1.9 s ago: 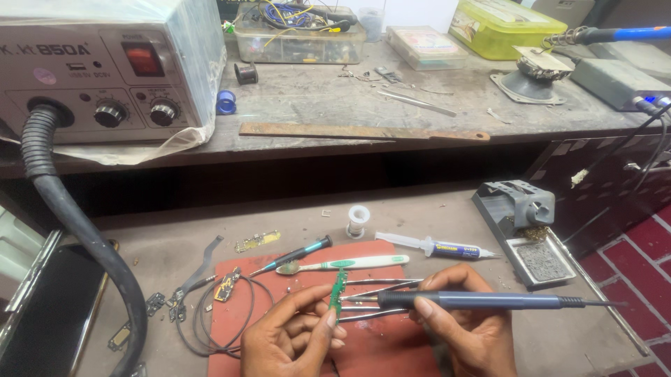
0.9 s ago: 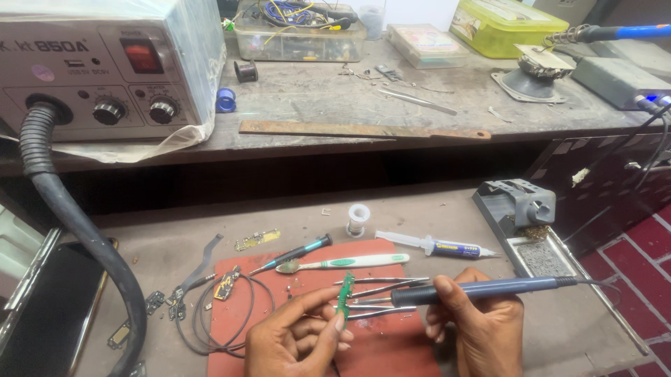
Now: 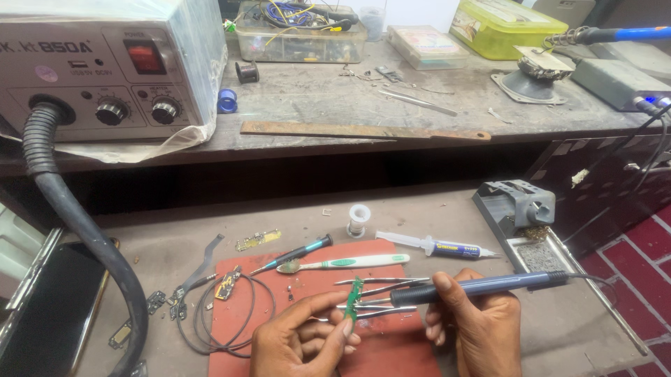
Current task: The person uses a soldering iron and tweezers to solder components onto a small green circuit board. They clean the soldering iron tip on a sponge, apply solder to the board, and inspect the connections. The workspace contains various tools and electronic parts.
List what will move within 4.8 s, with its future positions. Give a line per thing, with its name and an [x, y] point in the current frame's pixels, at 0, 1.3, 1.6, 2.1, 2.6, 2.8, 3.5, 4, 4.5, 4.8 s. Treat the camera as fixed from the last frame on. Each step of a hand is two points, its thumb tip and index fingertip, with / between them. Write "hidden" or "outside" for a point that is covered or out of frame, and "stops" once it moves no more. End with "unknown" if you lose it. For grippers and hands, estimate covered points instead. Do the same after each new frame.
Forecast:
small green circuit board: [353, 301] [353, 301] [351, 301] [351, 300] [340, 295] stops
blue-grey soldering iron: [468, 289] [465, 287] [466, 287] [466, 287] [461, 290] [457, 291] stops
left hand: [345, 327]/[344, 290] [345, 325]/[344, 290] [345, 325]/[344, 290] [344, 324]/[343, 289] [337, 319]/[332, 283] [337, 318]/[330, 281] stops
right hand: [441, 275]/[444, 301] [441, 274]/[443, 303] [440, 274]/[442, 301] [438, 276]/[440, 301] [426, 287]/[431, 292] [422, 290]/[424, 291] [421, 298]/[421, 283] stops

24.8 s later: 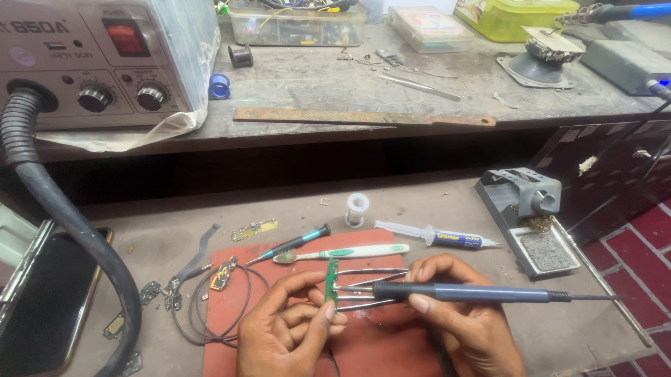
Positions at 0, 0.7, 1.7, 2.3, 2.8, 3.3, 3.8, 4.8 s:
blue-grey soldering iron: [458, 292] [459, 293] [457, 292] [460, 287] [461, 282] [462, 281] stops
right hand: [415, 302]/[422, 281] [415, 303]/[421, 282] [414, 302]/[420, 281] [421, 293]/[427, 276] [433, 278]/[432, 274] [434, 275]/[434, 272] [437, 272]/[434, 273] [445, 266]/[436, 278]

